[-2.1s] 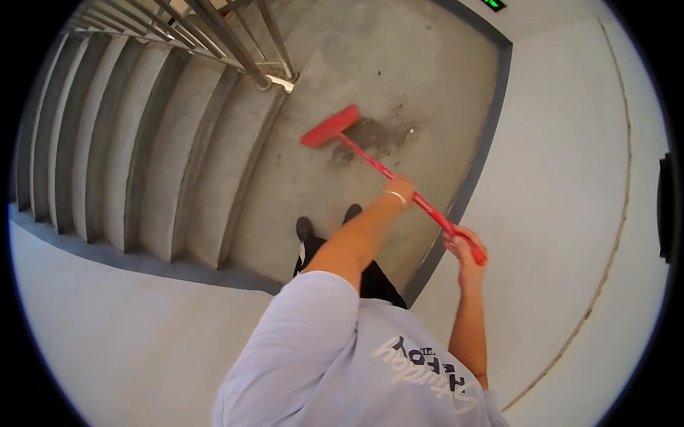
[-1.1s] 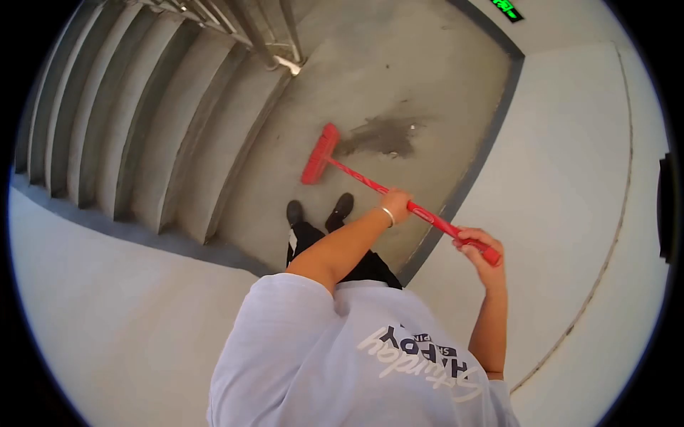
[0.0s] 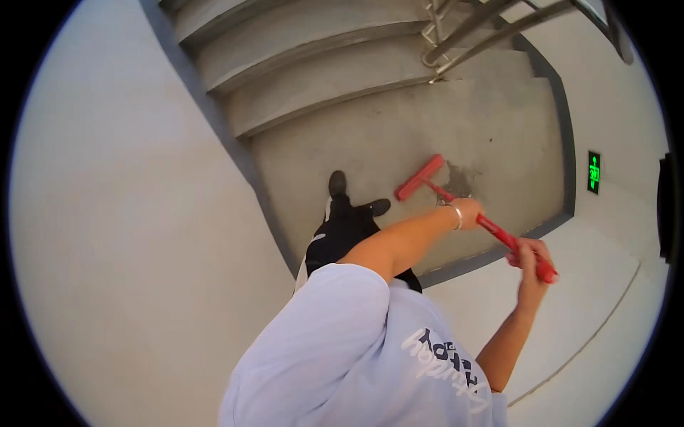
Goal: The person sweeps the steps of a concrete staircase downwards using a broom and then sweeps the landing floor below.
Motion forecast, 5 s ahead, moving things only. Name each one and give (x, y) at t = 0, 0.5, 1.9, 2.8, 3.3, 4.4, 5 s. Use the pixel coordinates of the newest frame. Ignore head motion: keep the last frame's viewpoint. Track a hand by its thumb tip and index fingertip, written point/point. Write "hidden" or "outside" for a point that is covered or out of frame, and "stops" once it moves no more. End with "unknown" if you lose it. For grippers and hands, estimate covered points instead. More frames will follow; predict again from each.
red broom: (444, 194) (394, 175) (230, 190) (229, 161) (246, 159) (286, 128) (327, 132)
left hand: (479, 220)/(478, 218) (458, 206)/(457, 198) (277, 143)/(272, 146) (293, 109)/(288, 115) (314, 128)/(311, 123) (350, 111)/(345, 111) (392, 108)/(391, 106)
right hand: (525, 244)/(516, 243) (556, 263)/(541, 254) (245, 97)/(248, 101) (284, 33)/(278, 38) (332, 49)/(325, 52) (380, 35)/(376, 43) (447, 30)/(440, 36)

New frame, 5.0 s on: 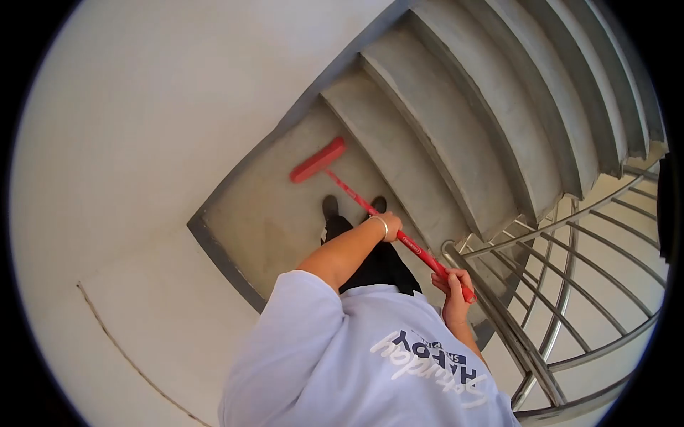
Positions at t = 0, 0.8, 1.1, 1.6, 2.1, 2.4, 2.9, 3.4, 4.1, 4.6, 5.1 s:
red broom: (361, 202) (279, 199) (313, 174) (289, 181) (278, 153) (182, 181) (189, 276) (251, 238) (303, 215) (267, 302) (280, 251)
left hand: (393, 238)/(395, 235) (329, 221)/(329, 219) (358, 206)/(361, 201) (335, 206)/(333, 202) (320, 144)/(317, 149) (234, 170)/(233, 174) (208, 272)/(211, 272) (299, 231)/(281, 218) (339, 351)/(341, 349) (314, 367)/(317, 364) (348, 372)/(350, 370)
right hand: (452, 275)/(448, 270) (382, 236)/(378, 230) (406, 253)/(404, 246) (375, 239)/(373, 232) (229, 153)/(237, 147) (145, 205)/(149, 200) (185, 330)/(178, 324) (285, 247)/(295, 245) (340, 231)/(336, 219) (323, 321)/(308, 304) (306, 266)/(305, 260)

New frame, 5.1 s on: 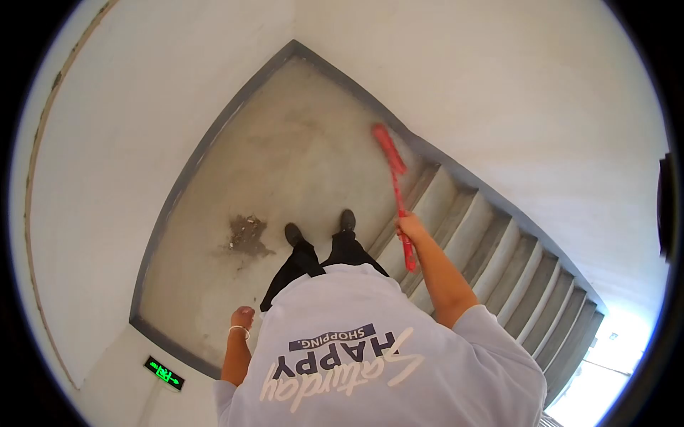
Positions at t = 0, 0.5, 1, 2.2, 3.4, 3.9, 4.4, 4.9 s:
red broom: (398, 194) (324, 194) (339, 120) (353, 95) (350, 64) (347, 78) (344, 88) (389, 151)
left hand: (251, 309)/(252, 309) (234, 283)/(236, 284) (245, 300)/(247, 301) (298, 263)/(296, 265) (294, 237)/(292, 238) (297, 252)/(296, 255) (296, 250)/(294, 249) (280, 248)/(279, 248)
right hand: (397, 222)/(396, 219) (365, 248)/(360, 224) (381, 167)/(378, 151) (391, 127)/(385, 115) (432, 105)/(425, 93) (403, 110)/(397, 99) (388, 122)/(386, 113) (430, 209)/(430, 193)

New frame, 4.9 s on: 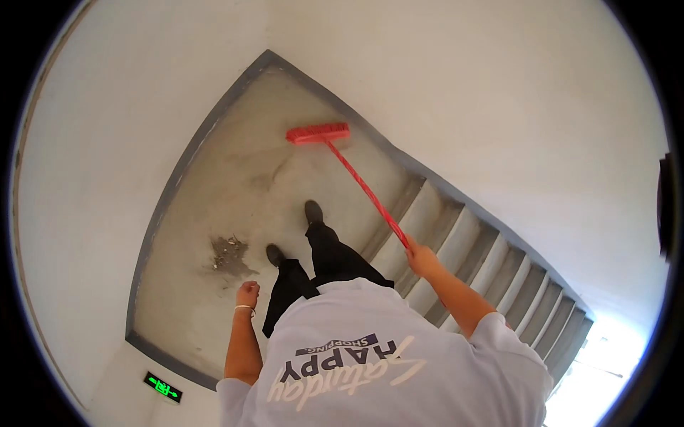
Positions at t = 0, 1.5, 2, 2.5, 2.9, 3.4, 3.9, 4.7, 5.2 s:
red broom: (363, 187) (364, 239) (310, 245) (282, 270) (262, 232) (285, 221) (259, 185) (303, 182) (268, 210)
left hand: (257, 285)/(256, 284) (237, 292)/(235, 290) (232, 304)/(230, 303) (236, 322)/(237, 322) (229, 323)/(231, 323) (282, 326)/(284, 325) (309, 326)/(311, 326) (303, 334)/(305, 331) (326, 342)/(330, 340)
right hand: (406, 251)/(407, 232) (367, 277)/(368, 266) (346, 294)/(345, 275) (314, 301)/(313, 294) (306, 265)/(301, 246) (335, 244)/(325, 229) (301, 201)/(293, 189) (397, 153)/(406, 144) (305, 179)/(310, 172)

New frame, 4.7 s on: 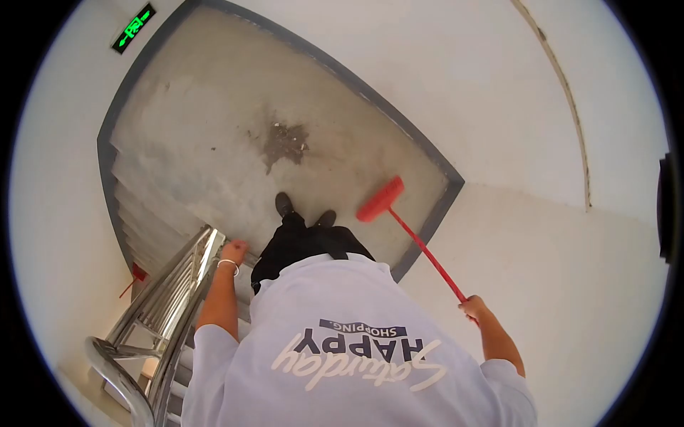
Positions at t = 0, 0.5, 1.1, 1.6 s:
red broom: (420, 244) (405, 221) (389, 170) (415, 177)
left hand: (246, 244)/(245, 244) (232, 269)/(232, 271) (277, 242)/(277, 246) (369, 266)/(368, 267)
right hand: (459, 306)/(463, 310) (447, 257)/(451, 260) (455, 208)/(459, 209) (498, 189)/(503, 187)

